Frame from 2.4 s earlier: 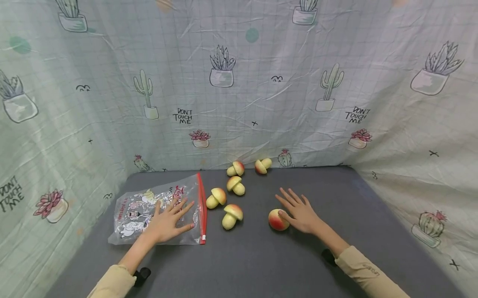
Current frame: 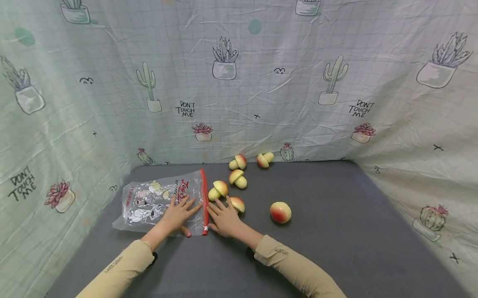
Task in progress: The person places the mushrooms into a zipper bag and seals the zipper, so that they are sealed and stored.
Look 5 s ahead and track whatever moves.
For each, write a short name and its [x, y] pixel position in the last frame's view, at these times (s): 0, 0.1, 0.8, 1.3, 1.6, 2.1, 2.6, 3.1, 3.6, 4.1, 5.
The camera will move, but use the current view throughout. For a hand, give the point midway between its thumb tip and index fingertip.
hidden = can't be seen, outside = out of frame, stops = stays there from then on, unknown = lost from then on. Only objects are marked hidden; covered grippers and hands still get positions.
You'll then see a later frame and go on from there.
left hand: [194, 221] [194, 220] [192, 220] [196, 213] [198, 214] [199, 212] [196, 216] [195, 221] [191, 223] [185, 222] [182, 226]

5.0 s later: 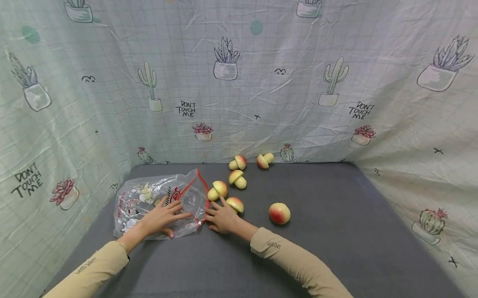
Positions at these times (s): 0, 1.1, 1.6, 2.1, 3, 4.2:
yellow toy mushroom with reddish cap: [235, 205] [235, 205] [235, 205] [235, 205] [233, 220] [233, 221]
right hand: [205, 225] [214, 219] [222, 211] [225, 213] [228, 218] [230, 214]

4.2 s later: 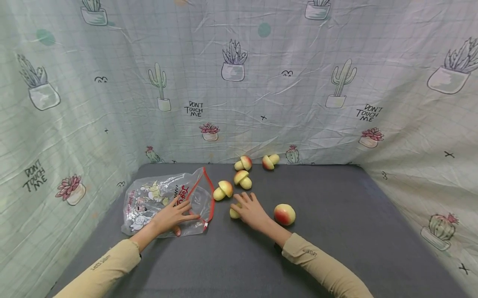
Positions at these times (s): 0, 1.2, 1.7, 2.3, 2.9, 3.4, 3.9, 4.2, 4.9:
yellow toy mushroom with reddish cap: [235, 211] [231, 205] [221, 206] [215, 203] [211, 203] [209, 202] [208, 203] [206, 203] [200, 204]
left hand: [190, 226] [189, 225] [190, 227] [188, 228] [189, 228] [195, 230] [200, 233] [201, 234] [202, 237]
right hand: [234, 211] [226, 209] [222, 209] [220, 206] [212, 203] [209, 204] [211, 205] [211, 206] [206, 207]

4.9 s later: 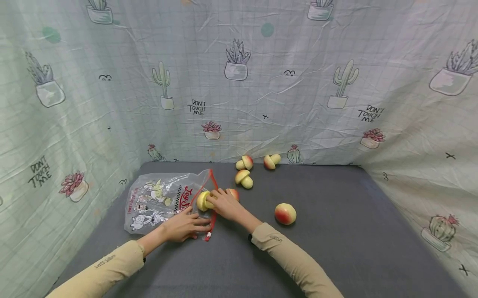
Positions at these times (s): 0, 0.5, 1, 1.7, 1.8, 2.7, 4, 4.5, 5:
yellow toy mushroom with reddish cap: [205, 201] [205, 201] [206, 202] [201, 200] [200, 199] [197, 199] [192, 196] [189, 194] [188, 195]
right hand: [208, 205] [209, 207] [213, 208] [206, 209] [205, 209] [205, 209] [201, 205] stops

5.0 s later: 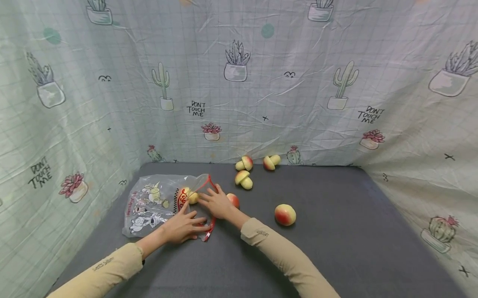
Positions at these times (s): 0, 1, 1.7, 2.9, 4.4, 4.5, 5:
right hand: [200, 205] [229, 204] [257, 208] [276, 215] [280, 216] [280, 215] [276, 216]

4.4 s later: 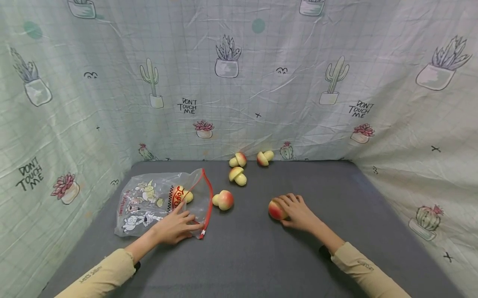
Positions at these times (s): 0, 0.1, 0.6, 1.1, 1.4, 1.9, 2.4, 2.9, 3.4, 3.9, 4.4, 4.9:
round yellow and red toy: [278, 209] [277, 209] [275, 209] [268, 211] [263, 211] [257, 211] [249, 210] [236, 208] [226, 207] [214, 202] [204, 201] [199, 203]
right hand: [275, 212] [275, 211] [271, 212] [264, 213] [259, 213] [254, 213] [245, 212] [234, 210] [223, 208] [213, 204] [201, 202] [197, 204]

